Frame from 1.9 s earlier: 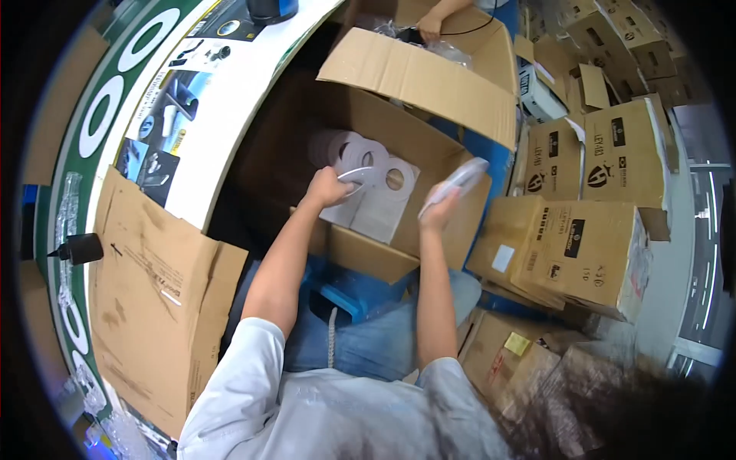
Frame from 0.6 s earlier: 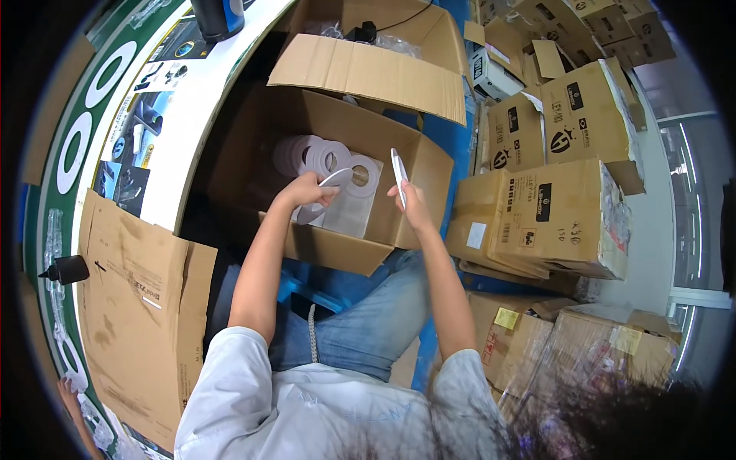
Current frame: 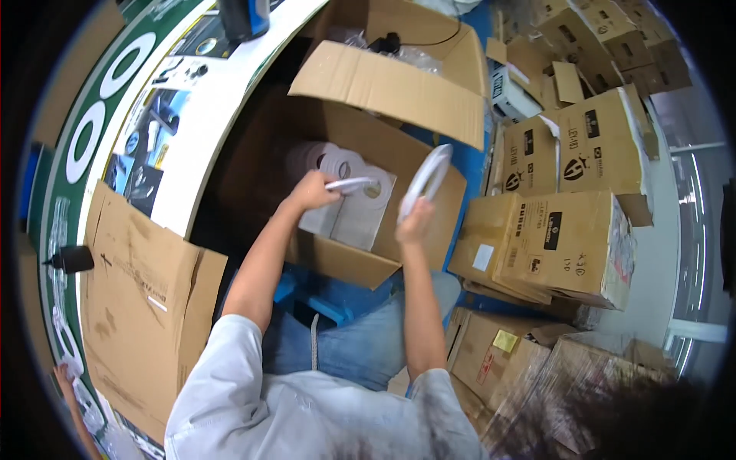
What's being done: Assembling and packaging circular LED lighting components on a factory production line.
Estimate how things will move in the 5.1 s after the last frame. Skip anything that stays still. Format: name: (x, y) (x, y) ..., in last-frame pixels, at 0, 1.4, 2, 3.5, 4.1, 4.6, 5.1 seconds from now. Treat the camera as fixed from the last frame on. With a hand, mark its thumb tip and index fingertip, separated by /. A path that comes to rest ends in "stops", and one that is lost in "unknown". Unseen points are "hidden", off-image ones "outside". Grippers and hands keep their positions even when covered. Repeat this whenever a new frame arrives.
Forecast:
flat white ring: (350, 185) (361, 190) (358, 190) (111, 228) (112, 214) stops
flat white ring: (425, 184) (390, 216) (386, 217) (117, 230) (116, 221) stops
left hand: (337, 197)/(334, 192) (368, 215)/(368, 203) (370, 202)/(367, 194) (327, 178)/(342, 184) (331, 197)/(331, 198) (339, 234)/(335, 237) (350, 203)/(344, 199)
right hand: (406, 199)/(396, 208) (391, 214)/(393, 209) (385, 210)/(392, 212) (130, 179)/(138, 138) (377, 218)/(385, 199) (361, 219)/(367, 208) (349, 201)/(352, 201)

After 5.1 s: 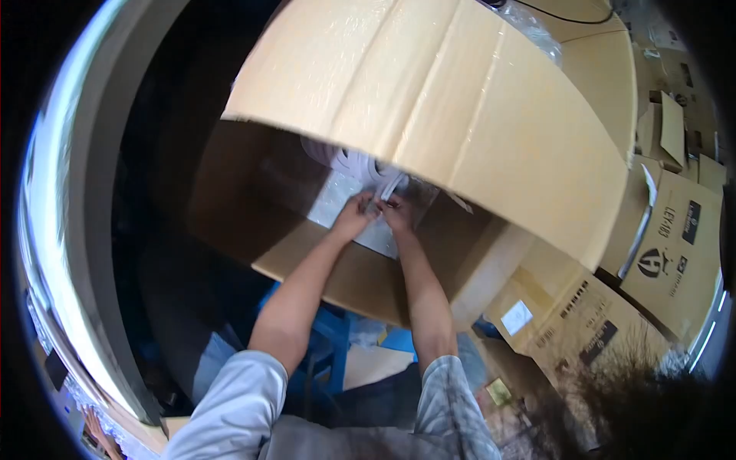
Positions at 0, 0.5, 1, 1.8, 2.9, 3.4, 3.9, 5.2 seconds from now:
flat white ring: (383, 190) (385, 239) (348, 238) (354, 249) (394, 248) (383, 209) (376, 211) (325, 235)
flat white ring: (392, 187) (402, 243) (454, 273) (480, 286) (512, 298) (491, 270) (505, 329) (436, 258)
left hand: (370, 211)/(364, 198) (394, 246)/(394, 245) (364, 247)/(366, 227) (377, 246)/(368, 235) (399, 274)/(386, 253) (360, 231)/(365, 213) (363, 236)/(360, 223) (315, 266)/(307, 245)
right hand: (370, 198)/(374, 195) (426, 235)/(415, 231) (464, 301)/(463, 268) (455, 288)/(474, 267) (482, 323)/(479, 317) (417, 286)/(436, 281) (405, 313)/(424, 316) (399, 278)/(402, 273)

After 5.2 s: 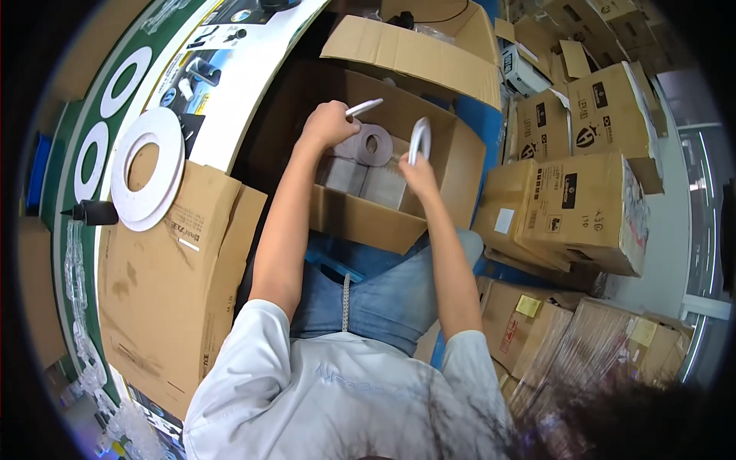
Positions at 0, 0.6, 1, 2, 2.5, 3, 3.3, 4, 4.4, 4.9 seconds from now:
flat white ring: (361, 109) (390, 132) (379, 124) (408, 107) (167, 142) (151, 162) (153, 163) (144, 167) stops
flat white ring: (420, 143) (402, 169) (398, 155) (415, 108) (166, 148) (152, 168) (154, 167) hidden hidden hidden
left hand: (357, 126)/(351, 123) (383, 136)/(385, 134) (388, 135)/(384, 133) (340, 119)/(391, 104) (368, 121)/(388, 129) (369, 152)/(350, 138) (367, 161)/(352, 154) (365, 208)/(354, 209) (368, 215)/(355, 216) (368, 200)/(358, 197)
right hand: (403, 162)/(404, 163) (397, 162)/(395, 163) (402, 157)/(401, 160) (425, 118)/(443, 101) (176, 113)/(183, 72) (180, 219)/(162, 178) (179, 217)/(167, 179) (382, 198)/(385, 193) (354, 165)/(365, 152) (367, 164)/(370, 166)

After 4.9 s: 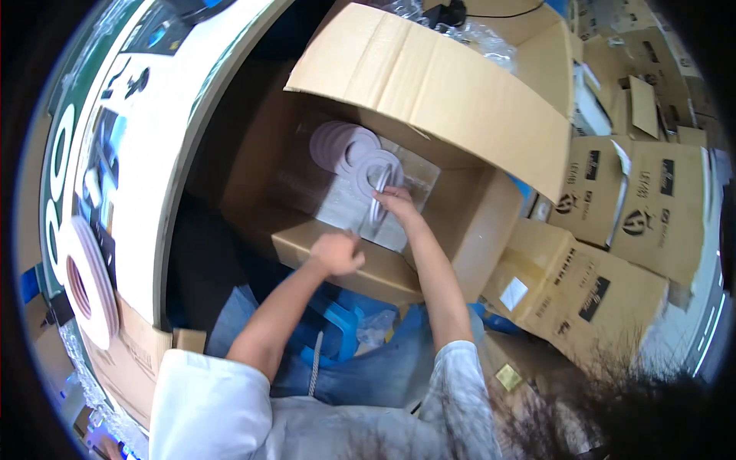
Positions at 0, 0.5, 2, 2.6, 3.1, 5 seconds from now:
flat white ring: (378, 193) (388, 225) (376, 205) (379, 232) (377, 218) (373, 180)
flat white ring: (383, 194) (395, 226) (444, 239) (436, 240) (442, 266) (468, 217)
left hand: (362, 252)/(353, 241) (396, 242)/(397, 231) (366, 230)/(380, 206) (377, 228)/(386, 220) (380, 238)/(366, 234) (355, 207)/(351, 193)
right hand: (373, 193)/(377, 194) (404, 219)/(399, 217) (457, 259)/(450, 233) (450, 260)/(443, 233) (468, 297)/(461, 256) (393, 239)/(402, 226)

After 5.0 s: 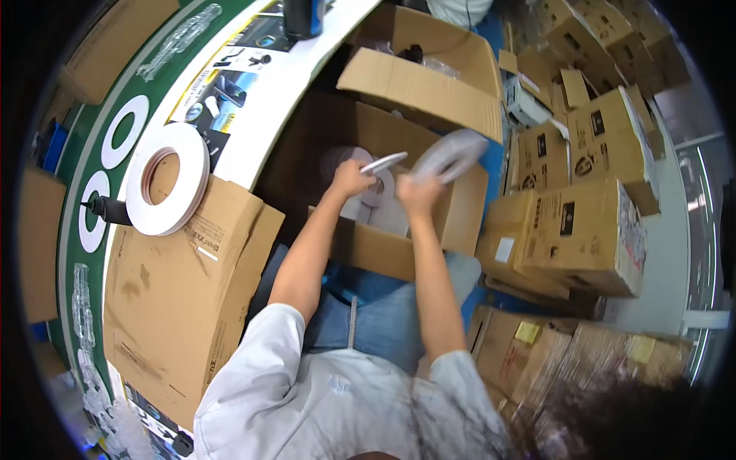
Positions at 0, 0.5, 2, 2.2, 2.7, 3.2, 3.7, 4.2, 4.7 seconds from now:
flat white ring: (383, 163) (382, 176) (366, 162) (390, 150) (391, 177) (393, 163) (408, 165) (410, 174) (166, 162)
flat white ring: (449, 159) (449, 169) (399, 173) (420, 190) (409, 199) (408, 189) (419, 168) (417, 174) (167, 167)
left hand: (372, 183)/(368, 176) (377, 191)/(362, 176) (367, 183)/(357, 175) (379, 180)/(372, 173) (400, 196)/(394, 186) (402, 183)/(392, 177) (378, 155)/(398, 160) (388, 154)/(404, 164) (370, 160)/(381, 166)
right hand: (406, 181)/(409, 177) (405, 190)/(413, 187) (383, 187)/(389, 182) (402, 196)/(408, 195) (406, 199)/(403, 201) (419, 188)/(413, 188) (431, 183)/(434, 175) (407, 215)/(411, 190) (193, 210)/(194, 177)

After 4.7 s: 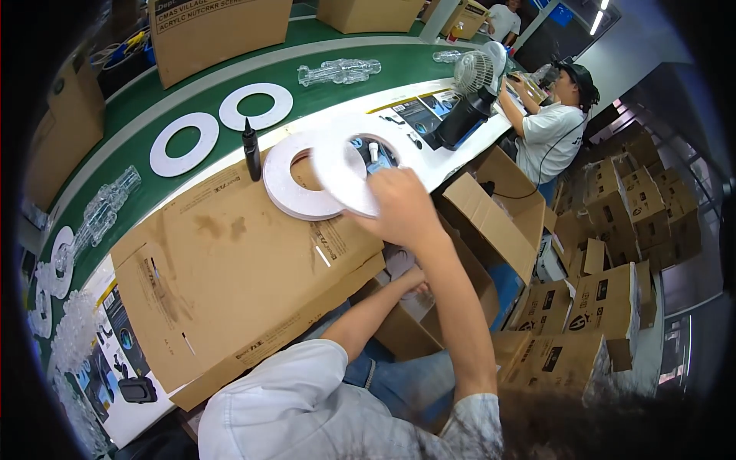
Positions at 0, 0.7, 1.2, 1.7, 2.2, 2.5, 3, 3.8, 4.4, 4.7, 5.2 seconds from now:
flat white ring: (357, 164) (342, 168) (331, 163) stops
flat white ring: hidden hidden hidden hidden (412, 282) (447, 288) (442, 286) (463, 269) (458, 266) (462, 274) (443, 263)
flat white ring: hidden hidden hidden hidden (414, 285) (450, 291) (450, 294) (482, 304) (482, 300) (496, 300) (500, 297)
left hand: (431, 258)/(435, 267) (419, 306)/(414, 300) (391, 300)/(374, 295) (386, 305)/(374, 298) (404, 285)/(397, 284) (446, 304)/(443, 301) (445, 290)/(442, 292) (458, 256)/(463, 258) (462, 269)/(463, 266) (470, 264)/(467, 261) (452, 264)/(449, 266)
right hand: (354, 213)/(376, 194) (336, 221)/(346, 181) (405, 307)/(406, 308) (386, 294)/(401, 288) (413, 286)/(410, 287) (451, 293)/(443, 290) (459, 292)/(452, 291) (485, 312)/(483, 302) (479, 312)/(484, 300) (486, 318)/(492, 303) (495, 319)/(500, 300)

